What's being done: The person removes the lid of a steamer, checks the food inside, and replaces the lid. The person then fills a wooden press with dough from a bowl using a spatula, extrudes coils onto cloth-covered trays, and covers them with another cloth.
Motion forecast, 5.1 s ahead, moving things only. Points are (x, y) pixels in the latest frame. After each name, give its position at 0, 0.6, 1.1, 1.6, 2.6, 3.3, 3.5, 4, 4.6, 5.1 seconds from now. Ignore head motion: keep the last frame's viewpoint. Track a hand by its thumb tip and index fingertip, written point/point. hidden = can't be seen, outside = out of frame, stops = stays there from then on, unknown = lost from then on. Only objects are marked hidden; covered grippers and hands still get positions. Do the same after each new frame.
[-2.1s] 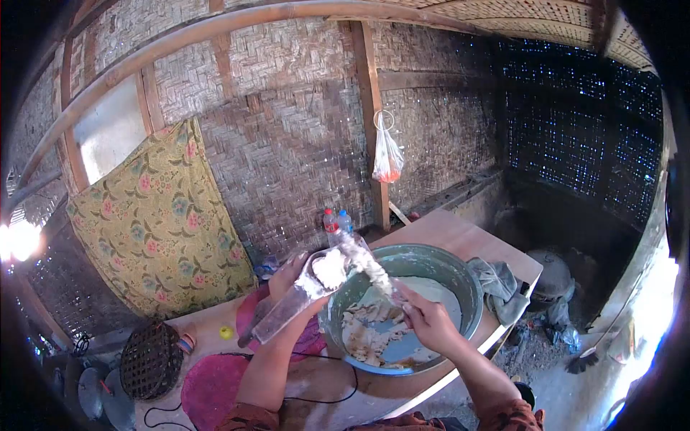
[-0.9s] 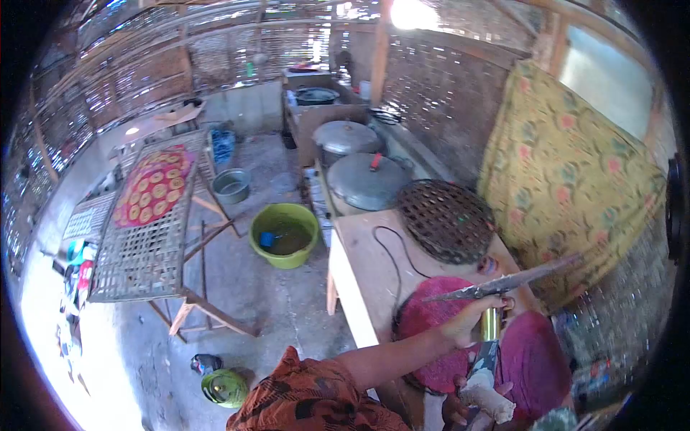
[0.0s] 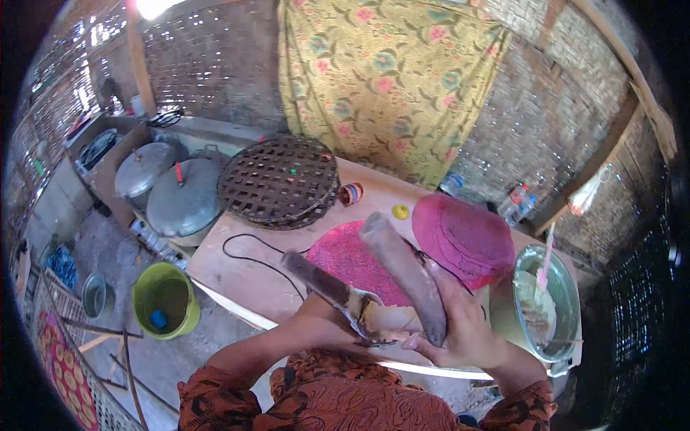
wooden press holder with brass barrel: (358, 308) (381, 278) (392, 274) (364, 291) (364, 287) (394, 292) (390, 288) (396, 288) (405, 279) (422, 277)
wooden press plunger with handles: (416, 293) (462, 279) (437, 244) (392, 271) (385, 271) (416, 279) (414, 276) (419, 278) (429, 268) (442, 269)
left hand: (380, 339)/(379, 316) (360, 297)/(397, 237) (376, 144)/(408, 134) (338, 217)/(361, 218) (328, 209)/(345, 213) (362, 214)/(378, 224) (357, 204)/(376, 213) (360, 206)/(377, 216) (376, 190)/(392, 203) (389, 201)/(407, 211)
right hand: (409, 344)/(436, 262) (436, 305)/(400, 306) (432, 289)/(398, 308) (418, 295)/(390, 316) (414, 305)/(401, 319) (440, 302)/(424, 319) (441, 305)/(423, 323) (448, 311)/(435, 332) (456, 292)/(434, 311) (467, 290)/(456, 317)

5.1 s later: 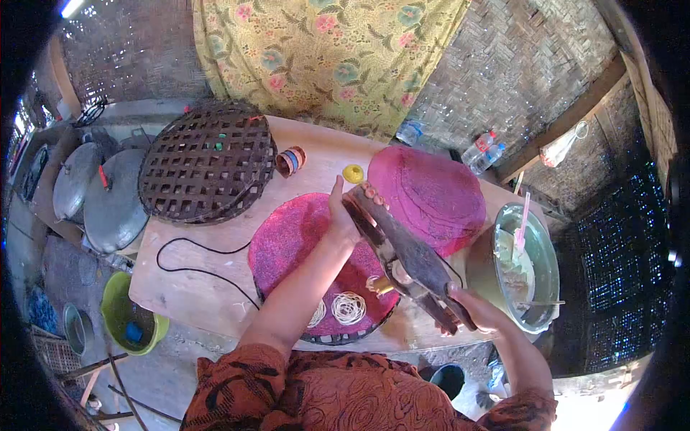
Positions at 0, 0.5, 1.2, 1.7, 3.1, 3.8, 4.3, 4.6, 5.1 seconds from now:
wooden press holder with brass barrel: (392, 274) (397, 278) (359, 256) (350, 263) (378, 236) (391, 241) (325, 241) (170, 282) (159, 306)
wooden press plunger with handles: (417, 262) (418, 266) (383, 245) (369, 249) (395, 225) (404, 230) (328, 225) (200, 280) (187, 306)
left hand: (339, 174)/(364, 187) (335, 182)/(360, 195) (297, 155)/(317, 172) (274, 171)/(292, 186) (314, 153)/(334, 166) (326, 163)/(340, 179) (205, 122)/(230, 155) (37, 254)/(88, 272) (56, 284)/(105, 305)
right hand: (451, 287)/(438, 313) (454, 291)/(444, 316) (417, 264)/(399, 288) (409, 263)/(405, 293) (425, 236)/(426, 264) (435, 241)/(440, 267) (421, 256)/(405, 273) (399, 316)/(389, 306) (397, 309)/(393, 304)

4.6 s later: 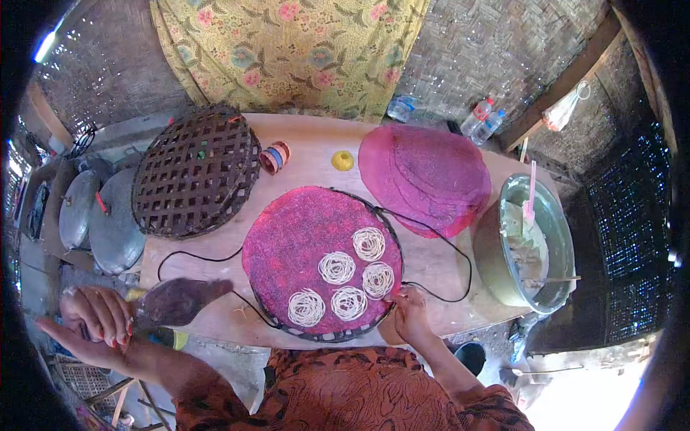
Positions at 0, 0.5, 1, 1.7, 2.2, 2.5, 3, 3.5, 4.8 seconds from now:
wooden press holder with brass barrel: (151, 306) (148, 328) (143, 330) (303, 312) (501, 298) (467, 289) (635, 273) (461, 320) (604, 214)
wooden press plunger with handles: (178, 301) (173, 325) (169, 325) (338, 323) (521, 428) (604, 336) (587, 250) (477, 304) (599, 208)
thin metal dough spatula: (557, 280) (557, 280) (557, 280) (557, 280) (557, 280) (553, 280) (545, 280) (544, 285) (630, 252)
left hand: (39, 302)/(79, 309) (59, 323)/(101, 334) (45, 329)/(79, 344) (348, 354)/(350, 330) (476, 399)/(484, 369) (484, 309)/(490, 290) (628, 266)/(624, 243) (473, 302)/(445, 284) (602, 224)/(610, 202)
right hand: (401, 309)/(389, 299) (399, 300)/(394, 296) (403, 297)/(405, 288) (414, 304)/(403, 315) outside/(540, 426) (650, 291)/(658, 276) (559, 277)/(559, 270) (567, 286)/(563, 284) (648, 277)/(650, 268)

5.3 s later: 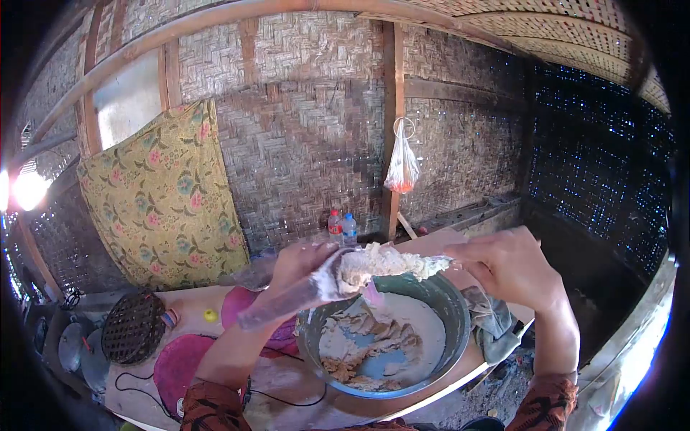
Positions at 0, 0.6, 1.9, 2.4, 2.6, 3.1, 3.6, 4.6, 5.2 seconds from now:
wooden press holder with brass barrel: (334, 275) (334, 268) (324, 253) (298, 252) (208, 251) (183, 318) (142, 379) (122, 358) (131, 358)
wooden press plunger with handles: (253, 274) (248, 282) (254, 299) (232, 297) (240, 300) (258, 379) (123, 355) (121, 333) (132, 342)
thin metal dough spatula: (415, 264) (393, 265) (361, 294) (383, 300) (423, 344) (437, 337) stops
left hand: (351, 283)/(344, 253) (345, 273)/(337, 250) (335, 258)/(327, 241) (314, 255)/(298, 239) (243, 262)/(233, 250) (186, 320)/(192, 314) (150, 397)/(155, 376) (80, 295)/(96, 282) (107, 318)/(109, 316)
right hand: (468, 263)/(453, 252) (459, 287)/(444, 259) (401, 324)/(391, 295) (421, 319)/(409, 302) (431, 335)/(427, 326) (266, 349)/(247, 369) (128, 381)/(121, 325) (159, 359)/(169, 384) (145, 358)/(160, 374)

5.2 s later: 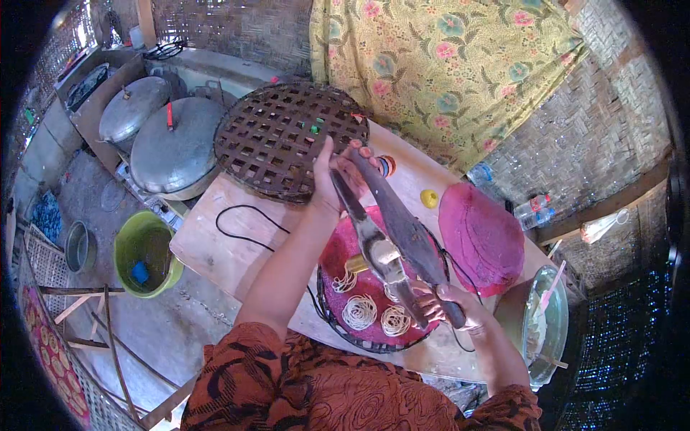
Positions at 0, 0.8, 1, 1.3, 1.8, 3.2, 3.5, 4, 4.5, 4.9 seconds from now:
wooden press holder with brass barrel: (379, 256) (380, 269) (373, 253) (403, 252) (419, 246) (434, 237) (444, 233) (436, 237) (437, 215) (442, 208)
wooden press plunger with handles: (410, 237) (399, 248) (394, 241) (427, 235) (438, 230) (450, 225) (459, 224) (448, 229) (447, 204) (453, 199)
left hand: (325, 136)/(353, 146) (327, 157)/(343, 171) (337, 136)/(349, 155) (355, 145)/(376, 157) (354, 141)/(378, 152) (386, 141)/(404, 156) (399, 142)/(412, 158) (395, 153)/(404, 170) (390, 126)/(402, 141) (392, 119)/(401, 135)
right hand: (441, 286)/(413, 296) (432, 298)/(414, 303) (417, 295)/(402, 293) (454, 271)/(432, 288) (466, 271)/(460, 290) (474, 255)/(462, 278) (483, 254)/(476, 274) (468, 260)/(464, 279) (469, 224)/(459, 249) (475, 218)/(471, 243)

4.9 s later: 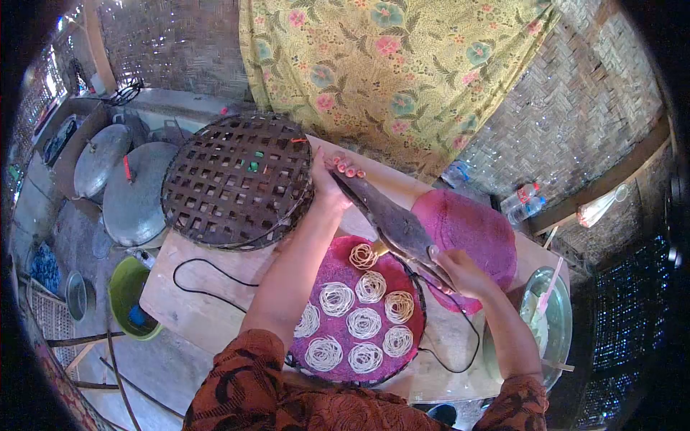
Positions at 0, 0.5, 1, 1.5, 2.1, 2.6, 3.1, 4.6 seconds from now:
wooden press holder with brass barrel: (390, 244) (387, 243) (385, 249) (350, 256) (334, 242) (338, 243) (325, 253) (148, 338)
wooden press plunger with handles: (403, 231) (398, 231) (393, 239) (363, 243) (346, 230) (349, 232) (333, 243) (171, 339)
left hand: (321, 145)/(332, 164) (318, 152)/(328, 169) (331, 161)/(339, 183) (277, 159)/(293, 179) (245, 148)/(262, 168) (256, 152)/(268, 173) (246, 158)/(254, 183) unknown
right hand: (433, 250)/(434, 277) (428, 253)/(429, 276) (419, 267)/(420, 284) (394, 256)/(394, 288) (383, 245)/(391, 272) (383, 248)/(392, 268) (384, 233)/(337, 256) (349, 265)/(341, 256)

